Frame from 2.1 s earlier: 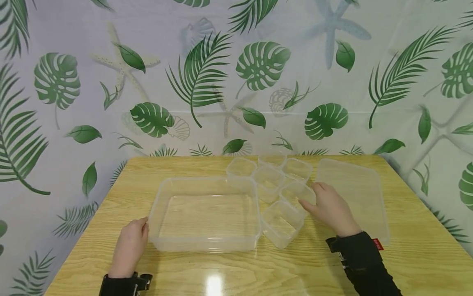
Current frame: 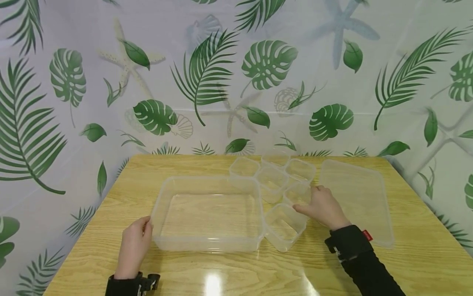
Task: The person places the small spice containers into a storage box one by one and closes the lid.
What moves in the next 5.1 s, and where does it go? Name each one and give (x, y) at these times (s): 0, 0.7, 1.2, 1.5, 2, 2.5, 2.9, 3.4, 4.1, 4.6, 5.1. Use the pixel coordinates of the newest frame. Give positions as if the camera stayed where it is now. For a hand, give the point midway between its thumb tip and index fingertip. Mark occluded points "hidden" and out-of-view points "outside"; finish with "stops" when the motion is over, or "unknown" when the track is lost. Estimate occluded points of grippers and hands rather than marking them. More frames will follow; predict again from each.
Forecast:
small clear plastic container: (298, 196) (298, 190) (283, 182) (266, 184) (238, 196) (231, 212) (228, 217) (228, 219) (229, 218) (229, 217) (225, 214)
right hand: (305, 193) (306, 184) (292, 177) (276, 179) (249, 190) (241, 199) (238, 204) (238, 205) (242, 205) (246, 209) (243, 211)

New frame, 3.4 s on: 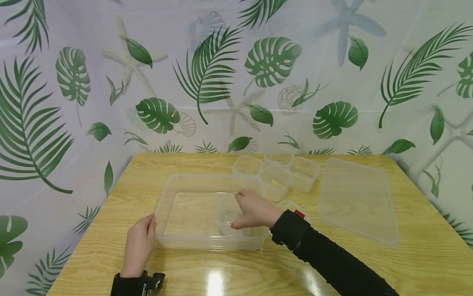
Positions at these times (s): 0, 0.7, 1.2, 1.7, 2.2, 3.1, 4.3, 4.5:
small clear plastic container: (231, 217) (232, 217) (232, 215) (228, 213) (214, 208) (191, 203) (183, 197) (183, 198)
right hand: (241, 204) (245, 203) (249, 208) (246, 210) (234, 206) (213, 200) (201, 189) (201, 188)

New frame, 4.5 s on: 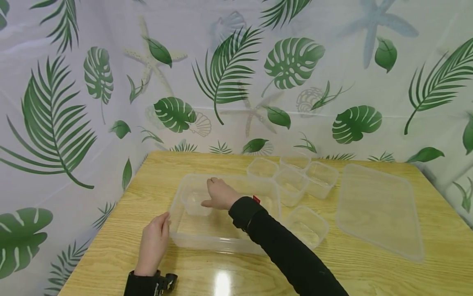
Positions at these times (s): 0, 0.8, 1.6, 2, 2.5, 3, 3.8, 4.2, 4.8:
right hand: (215, 188) (214, 188) (215, 183) (224, 179) (255, 178) (287, 188) (304, 209) (305, 214) (304, 215)

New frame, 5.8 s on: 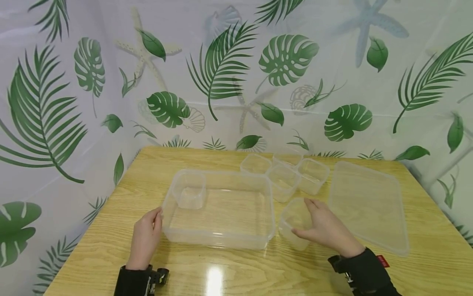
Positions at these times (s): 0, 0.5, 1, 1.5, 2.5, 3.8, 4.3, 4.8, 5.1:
small clear plastic container: (297, 223) (301, 210) (283, 199) (255, 200) (248, 210) (245, 216) stops
right hand: (300, 208) (305, 199) (287, 192) (261, 191) (253, 200) (250, 207) (264, 203) (266, 210) (263, 211)

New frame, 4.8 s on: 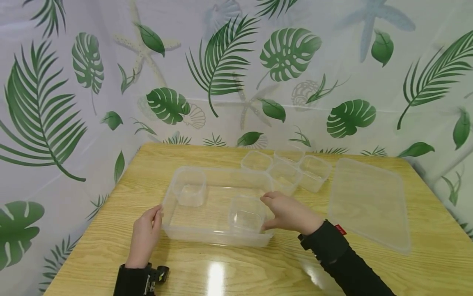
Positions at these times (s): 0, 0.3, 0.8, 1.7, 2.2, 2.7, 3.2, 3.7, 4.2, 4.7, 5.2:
small clear plastic container: (247, 215) (246, 214) (239, 215) (213, 216) (201, 216) (192, 215) (188, 214) (184, 214) stops
right hand: (267, 208) (264, 209) (256, 208) (237, 216) (228, 215) (219, 214) (213, 212) (207, 210) (205, 210) (205, 208) (221, 188)

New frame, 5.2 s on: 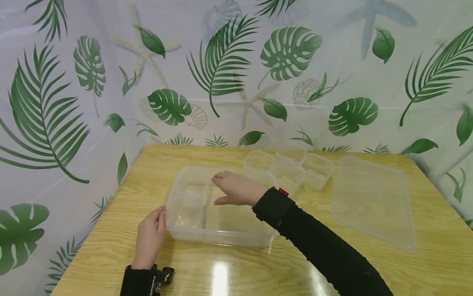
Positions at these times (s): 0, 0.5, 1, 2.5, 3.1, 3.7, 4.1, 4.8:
right hand: (223, 188) (260, 171) (285, 171) (292, 171) (294, 173) (295, 174) (296, 174) (301, 169)

